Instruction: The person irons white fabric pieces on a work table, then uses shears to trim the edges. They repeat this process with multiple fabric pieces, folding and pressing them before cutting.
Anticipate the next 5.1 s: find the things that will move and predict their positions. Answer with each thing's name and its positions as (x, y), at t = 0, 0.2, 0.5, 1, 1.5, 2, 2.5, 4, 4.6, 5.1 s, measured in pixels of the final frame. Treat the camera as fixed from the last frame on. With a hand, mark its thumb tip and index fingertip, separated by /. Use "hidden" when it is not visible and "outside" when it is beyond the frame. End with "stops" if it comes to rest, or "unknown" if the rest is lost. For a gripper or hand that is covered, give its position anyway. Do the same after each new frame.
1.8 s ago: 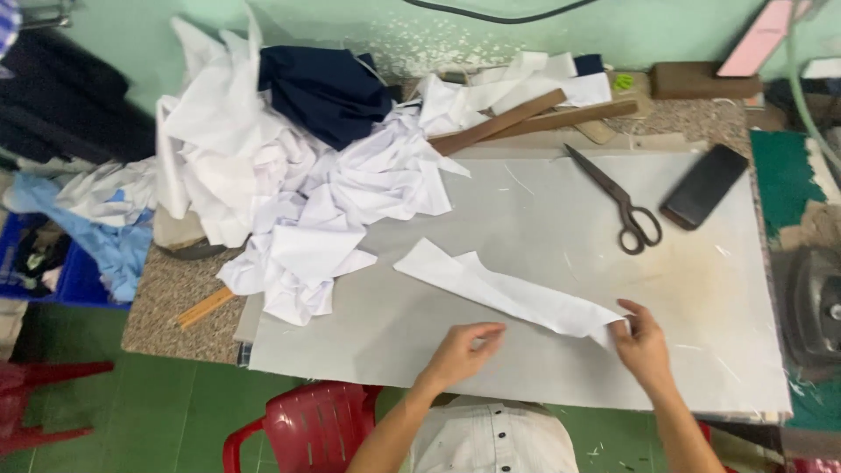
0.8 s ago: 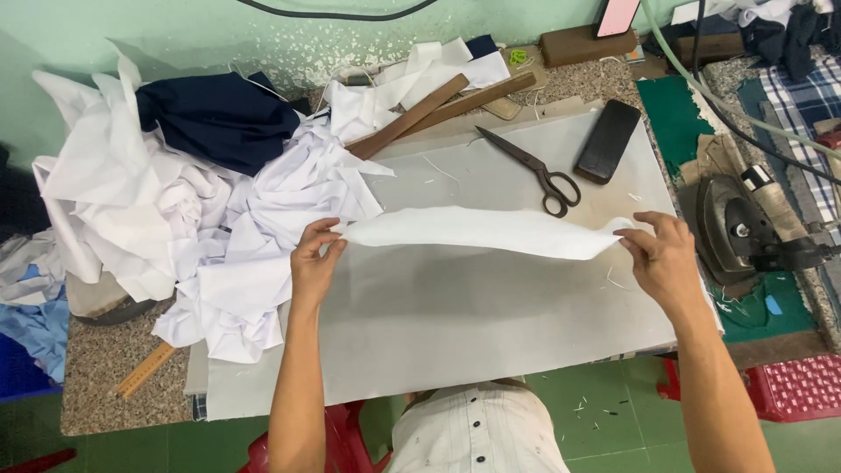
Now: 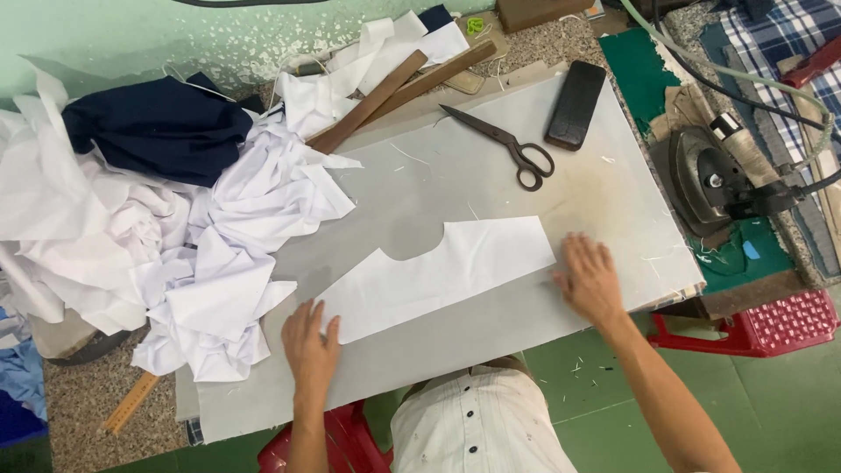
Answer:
white fabric yoke piece with neckline: (431, 276) (428, 275) (463, 287) stops
steam iron: (716, 177) (716, 177) (716, 177) (716, 177) (718, 185) (484, 290) (344, 325) (416, 289) (503, 269) (554, 265)
left hand: (336, 318)/(322, 303) (365, 329)/(342, 301) (376, 347)/(348, 316) (571, 276)/(533, 248) (607, 264)/(566, 238) (385, 307)/(351, 295) (272, 378)/(237, 376) (369, 303)/(343, 274) (382, 300)/(356, 272) (379, 302)/(357, 274)
right hand: (554, 272)/(566, 239) (529, 298)/(542, 257) (560, 312)/(571, 274) (768, 180)/(771, 161) (726, 164)/(748, 155) (447, 306)/(463, 286) (277, 358)/(295, 337) (368, 282)/(391, 282) (483, 245)/(506, 250) (558, 238)/(579, 241)

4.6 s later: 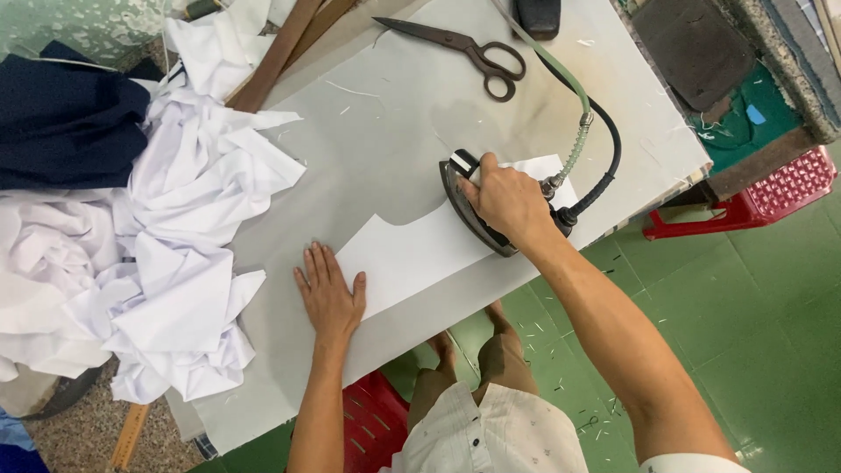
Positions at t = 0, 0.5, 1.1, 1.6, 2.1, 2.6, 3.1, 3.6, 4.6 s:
white fabric yoke piece with neckline: (434, 247) (434, 247) (434, 247) (434, 247) (434, 247) (424, 243) (383, 267) (377, 273) (352, 274)
steam iron: (489, 204) (550, 183) (694, 41) (697, 30) (701, 38) stops
large tailor's shears: (467, 50) (467, 50) (467, 50) (467, 50) (456, 47) (518, 62) (501, 177) (486, 185) (508, 226)
left hand: (363, 272)/(326, 248) (360, 274)/(328, 249) (473, 224)/(442, 206) (580, 207)/(571, 204) (592, 191)/(570, 192) (524, 194)/(520, 196) (330, 302)/(334, 302) (321, 307)/(329, 312) (412, 243)/(389, 245)
right hand: (461, 184)/(489, 184) (547, 155)/(571, 153) outside (772, 1)/outside (491, 81)/(472, 49) (529, 109)/(540, 80) (518, 220)/(523, 199) (513, 220)/(510, 209) (552, 248)/(558, 248)

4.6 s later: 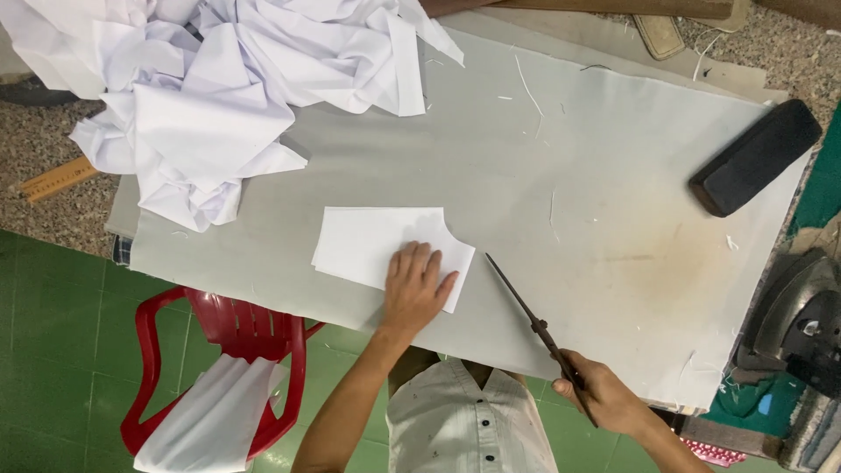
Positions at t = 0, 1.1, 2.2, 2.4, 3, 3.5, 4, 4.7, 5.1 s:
white fabric yoke piece with neckline: (388, 250) (390, 249) (389, 264) (380, 256) (346, 262) (340, 289) (332, 288) (305, 263) (301, 274)
large tailor's shears: (539, 328) (562, 296) (603, 215) stops
crumpled white fabric piece: hidden hidden hidden hidden (265, 169) (487, 238) (456, 219) (536, 172) (536, 172)
long curved white fabric piece: hidden hidden hidden hidden hidden hidden hidden (231, 172) (357, 201)
left hand: (457, 272)/(437, 254) (448, 275)/(424, 247) (417, 294)/(412, 292) (294, 266)/(297, 268) (271, 283)/(250, 257) (280, 279)/(285, 267) (263, 284)/(266, 270) (218, 263)/(217, 249) (212, 261)/(215, 247)
right hand: (554, 379)/(554, 377) (563, 346)/(558, 327) (541, 263)/(551, 221) (435, 240)/(437, 216) (331, 209)/(341, 207) (613, 326)/(620, 322) (507, 224)/(509, 212) (178, 163)/(210, 135) (414, 225)/(430, 242)

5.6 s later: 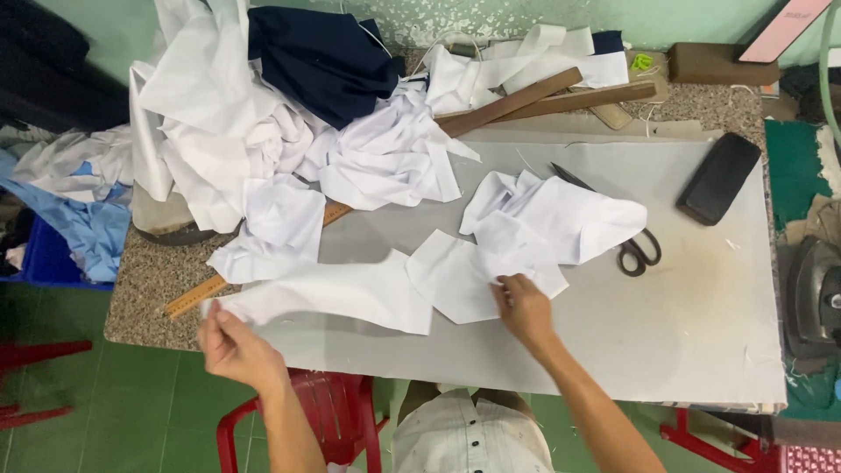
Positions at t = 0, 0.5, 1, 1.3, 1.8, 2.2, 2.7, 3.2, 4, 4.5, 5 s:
white fabric yoke piece with neckline: (449, 276) (378, 280) (369, 275) (369, 275) (369, 275) (369, 275) (369, 275) (369, 275) (370, 284) (312, 285) (312, 285)
steam iron: (815, 302) (815, 302) (815, 302) (815, 302) (815, 302) (815, 302) (815, 302) (823, 298) (521, 328) (506, 324) (585, 325)
white fabric sleeve piece: (523, 256) (505, 276) (586, 294) (550, 331) (556, 321) (538, 323) stops
long curved white fabric piece: (328, 292) (346, 226) stops
left hand: (224, 312)/(219, 304) (476, 339)/(442, 283) (435, 294)/(442, 301) (428, 321)/(441, 319) (486, 355)/(474, 329) (483, 367)/(461, 335) (831, 435)/(801, 376) (708, 389)/(688, 347) (364, 288)/(354, 290) (425, 318)/(396, 295) (468, 316)/(438, 289)
right hand: (494, 287)/(498, 279) (440, 283)/(442, 279) (698, 327)/(694, 328) (688, 362)/(702, 349) (666, 348)/(687, 315) (735, 356)/(764, 330) outside outside (494, 335)/(510, 319) (480, 329)/(497, 311) (590, 310)/(611, 320)

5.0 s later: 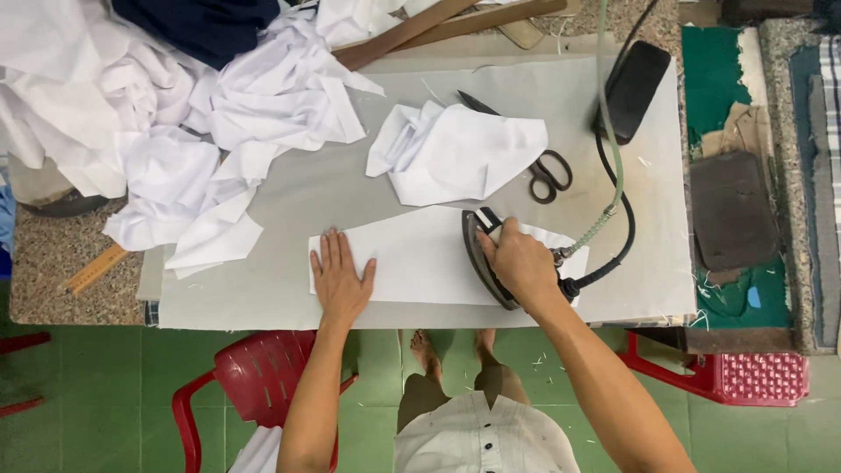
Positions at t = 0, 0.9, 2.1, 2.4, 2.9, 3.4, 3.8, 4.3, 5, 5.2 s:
steam iron: (499, 259) (405, 269) (389, 254) (454, 245) (504, 254) (576, 273) (587, 269) (540, 273) (311, 286) (354, 273)
black rectangular pressing block: (631, 92) (631, 92) (631, 92) (631, 92) (631, 92) (631, 92) (632, 88) (407, 158) (226, 350) (288, 288)
left hand: (373, 260)/(342, 234) (288, 272)/(262, 251) (355, 265)/(333, 230) (366, 262)/(347, 228) (369, 260)/(349, 227) (492, 196)/(485, 167) (642, 134)/(620, 89) (392, 186)/(392, 159) (217, 358)/(214, 341) (300, 310)/(272, 282)
right hand: (479, 237)/(505, 246) (357, 256)/(397, 248) (351, 232)/(378, 237) (431, 214)/(454, 226) (498, 224)/(519, 238) (579, 251)/(602, 256) (585, 247)/(601, 252) (528, 271)/(545, 259) (256, 291)/(283, 278) (306, 263)/(334, 262)

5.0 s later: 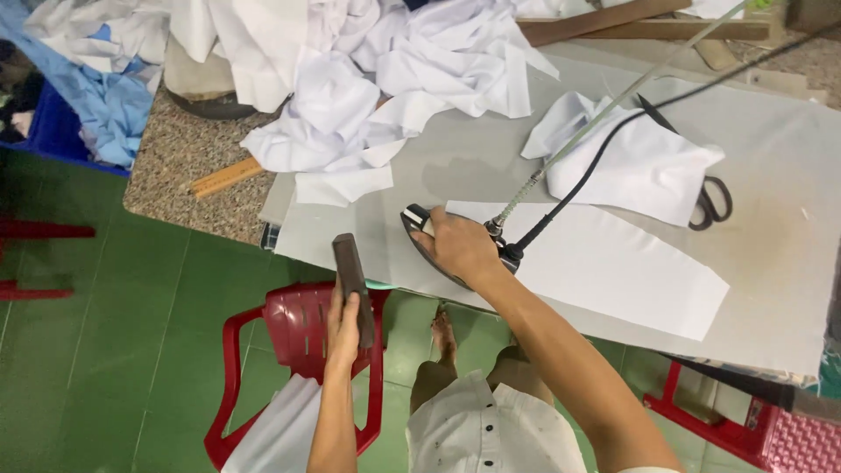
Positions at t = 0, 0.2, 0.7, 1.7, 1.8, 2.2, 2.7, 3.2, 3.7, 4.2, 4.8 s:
steam iron: (447, 246) (501, 244) (685, 257) (810, 285) (722, 270) (585, 278) (790, 313) outside outside outside hidden
black rectangular pressing block: (352, 286) (429, 241) (548, 225) (557, 225) (501, 218) (482, 219) (635, 260) (837, 297) outside outside (803, 250)
left hand: (352, 292)/(340, 275) (439, 266)/(417, 231) (533, 248)/(541, 216) (537, 251)/(540, 222) (493, 242)/(488, 216) (473, 243)/(468, 217) (608, 282)/(607, 253) (786, 319)/(773, 285) outside/(805, 229) (631, 272)/(620, 255) (464, 239)/(456, 246)
right hand: (418, 235)/(439, 230) (477, 220)/(498, 226) (665, 225)/(677, 241) (777, 268)/(789, 263) (682, 268)/(694, 257) (546, 297)/(557, 277) (763, 298)/(776, 296) outside outside (771, 292)/(787, 261) (569, 306)/(590, 276)

